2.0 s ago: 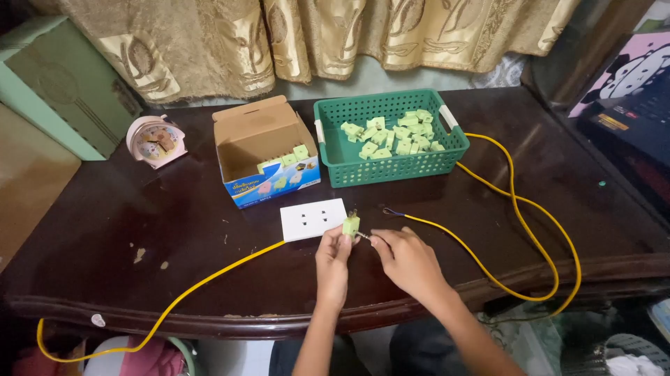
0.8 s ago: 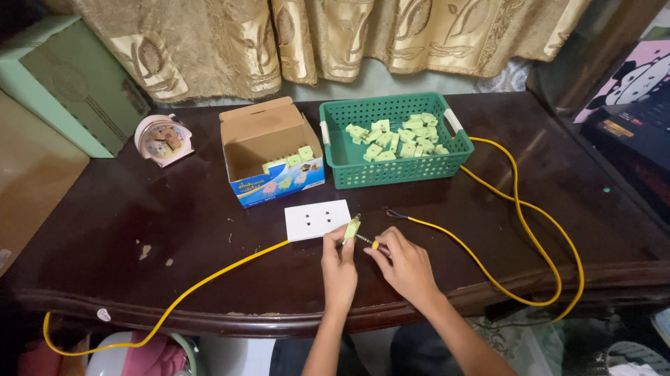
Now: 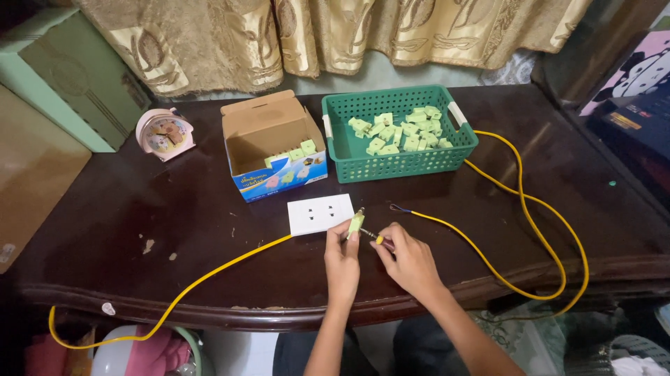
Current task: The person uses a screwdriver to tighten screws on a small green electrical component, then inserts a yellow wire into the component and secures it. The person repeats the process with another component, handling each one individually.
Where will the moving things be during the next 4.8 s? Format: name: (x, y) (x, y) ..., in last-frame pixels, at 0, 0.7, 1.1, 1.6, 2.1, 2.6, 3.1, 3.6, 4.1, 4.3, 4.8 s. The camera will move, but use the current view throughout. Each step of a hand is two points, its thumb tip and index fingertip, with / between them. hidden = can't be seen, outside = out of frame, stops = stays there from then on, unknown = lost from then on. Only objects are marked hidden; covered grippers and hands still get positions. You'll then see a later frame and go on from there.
red and yellow screwdriver: (380, 240) (380, 241) (380, 235) (382, 241) (379, 233) (381, 243) (375, 236) (376, 243) (378, 248) (377, 246) (370, 254)
right hand: (378, 247)/(383, 238) (374, 248)/(376, 229) (374, 239)/(377, 232) (376, 247)/(383, 229) (374, 237)/(378, 230) (377, 247)/(383, 240) (379, 236)/(378, 225) (372, 249)/(382, 250) (367, 250)/(381, 254) (371, 250)/(381, 252) (374, 239)/(363, 261)

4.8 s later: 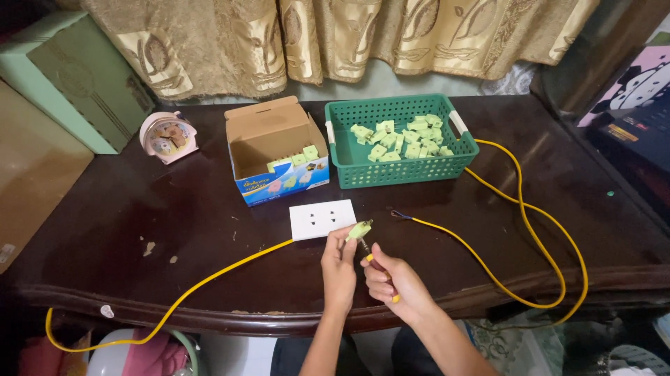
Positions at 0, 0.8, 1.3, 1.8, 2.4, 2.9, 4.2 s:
red and yellow screwdriver: (372, 259) (393, 230) (391, 236) (392, 232) (388, 232) (388, 236) (388, 229)
light green plug: (359, 231) (375, 243) (373, 251) (278, 131) hidden hidden (297, 156)
left hand: (352, 239)/(357, 231) (371, 247)/(373, 231) (378, 263)/(369, 242) (288, 148)/(273, 123) (298, 164)/(294, 157) (319, 117)/(321, 103) (365, 159)/(362, 159)
right hand: (376, 244)/(364, 267) (379, 232)/(386, 243) (376, 238)/(380, 248) (385, 232)/(376, 244) (382, 233)/(373, 246) (381, 236)/(373, 249) (381, 229)/(373, 241)

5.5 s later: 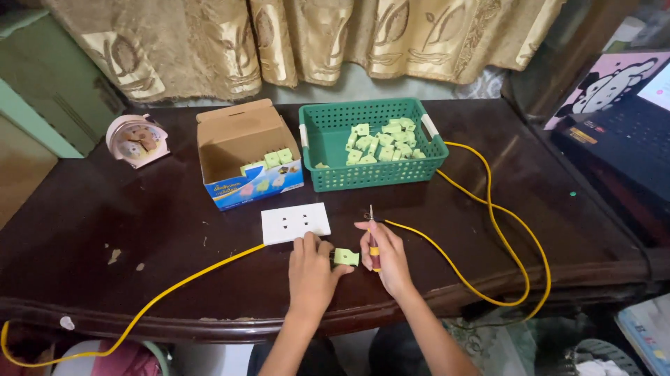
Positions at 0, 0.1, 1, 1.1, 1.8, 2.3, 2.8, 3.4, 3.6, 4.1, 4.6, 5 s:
red and yellow screwdriver: (374, 249) (375, 247) (375, 230) (373, 230) (378, 235) (368, 238) (354, 233) (355, 232) (352, 233) stops
left hand: (351, 270)/(330, 251) (350, 269)/(332, 250) (353, 264)/(347, 246) stops
right hand: (371, 223)/(355, 226) (372, 223)/(356, 225) (373, 230)/(369, 219) (372, 231)/(369, 221) (391, 230)/(394, 221) (376, 225)/(381, 216) (359, 226)/(350, 212) (353, 228)/(357, 214) (354, 225)/(350, 218) (345, 224)/(348, 217) (364, 211)/(352, 204) (354, 218)/(345, 213)

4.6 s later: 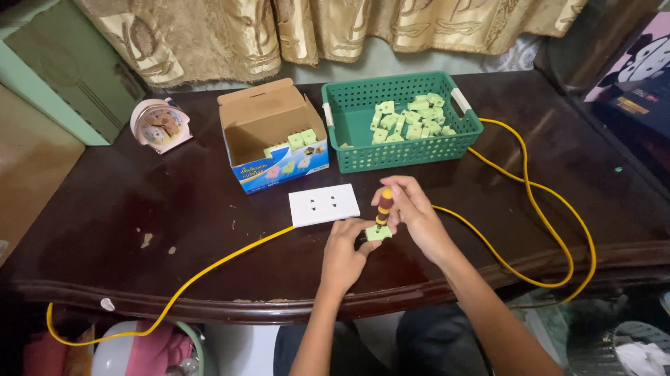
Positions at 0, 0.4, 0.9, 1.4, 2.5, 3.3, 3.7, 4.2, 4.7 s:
right hand: (396, 188)/(383, 182) (386, 196)/(376, 191) (385, 196)/(384, 193) (384, 199)/(390, 191) (387, 197)/(376, 184) (386, 199)/(379, 193) (387, 201)/(390, 192) stops

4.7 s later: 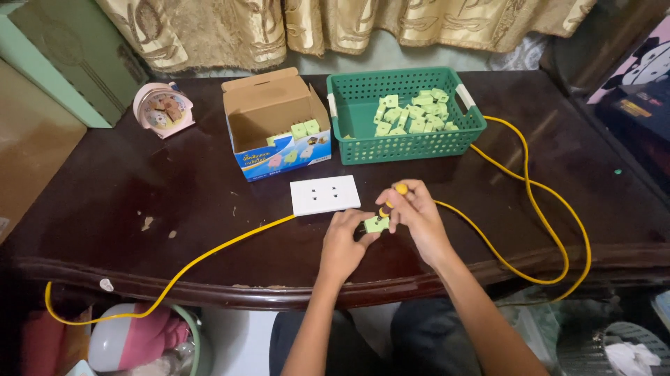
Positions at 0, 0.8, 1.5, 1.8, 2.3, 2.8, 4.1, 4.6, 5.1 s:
red and yellow screwdriver: (389, 205) (406, 205) (404, 199) (405, 196) (405, 196) (404, 196) (412, 192) stops
light green plug cover half: hidden hidden hidden (379, 221) (385, 248) (384, 232) stops
left hand: (379, 235)/(374, 218) (378, 252)/(361, 208) (378, 247)/(371, 218) (378, 233)/(374, 219) (383, 240)/(377, 227) (387, 224)/(376, 207) unknown
right hand: (394, 191)/(392, 186) (433, 183)/(420, 186) (431, 188)/(423, 187) (433, 187)/(424, 185) (432, 189)/(422, 188) (433, 187)/(423, 184) (419, 201)/(424, 197) stops

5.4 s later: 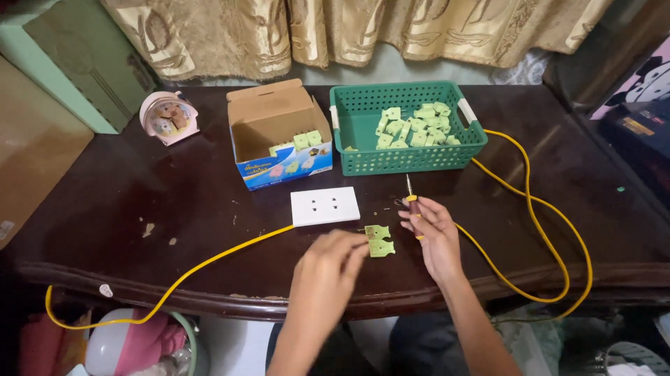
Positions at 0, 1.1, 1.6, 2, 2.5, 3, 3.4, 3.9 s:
red and yellow screwdriver: (414, 206) (404, 214) (392, 230) (392, 231) (392, 230) stops
small metal plug prong: (364, 227) (369, 216) (359, 208) (364, 214) stops
left hand: (367, 255)/(368, 250) (359, 219)/(362, 223) (355, 219)/(354, 212) (362, 224)/(361, 213) (364, 227)/(363, 216) stops
right hand: (413, 218)/(418, 202) (406, 217)/(400, 213) (384, 232)/(383, 224) (384, 231)/(384, 224) (382, 235)/(390, 227) (383, 231)/(388, 224) (383, 234)/(390, 228) (384, 231)/(390, 220)

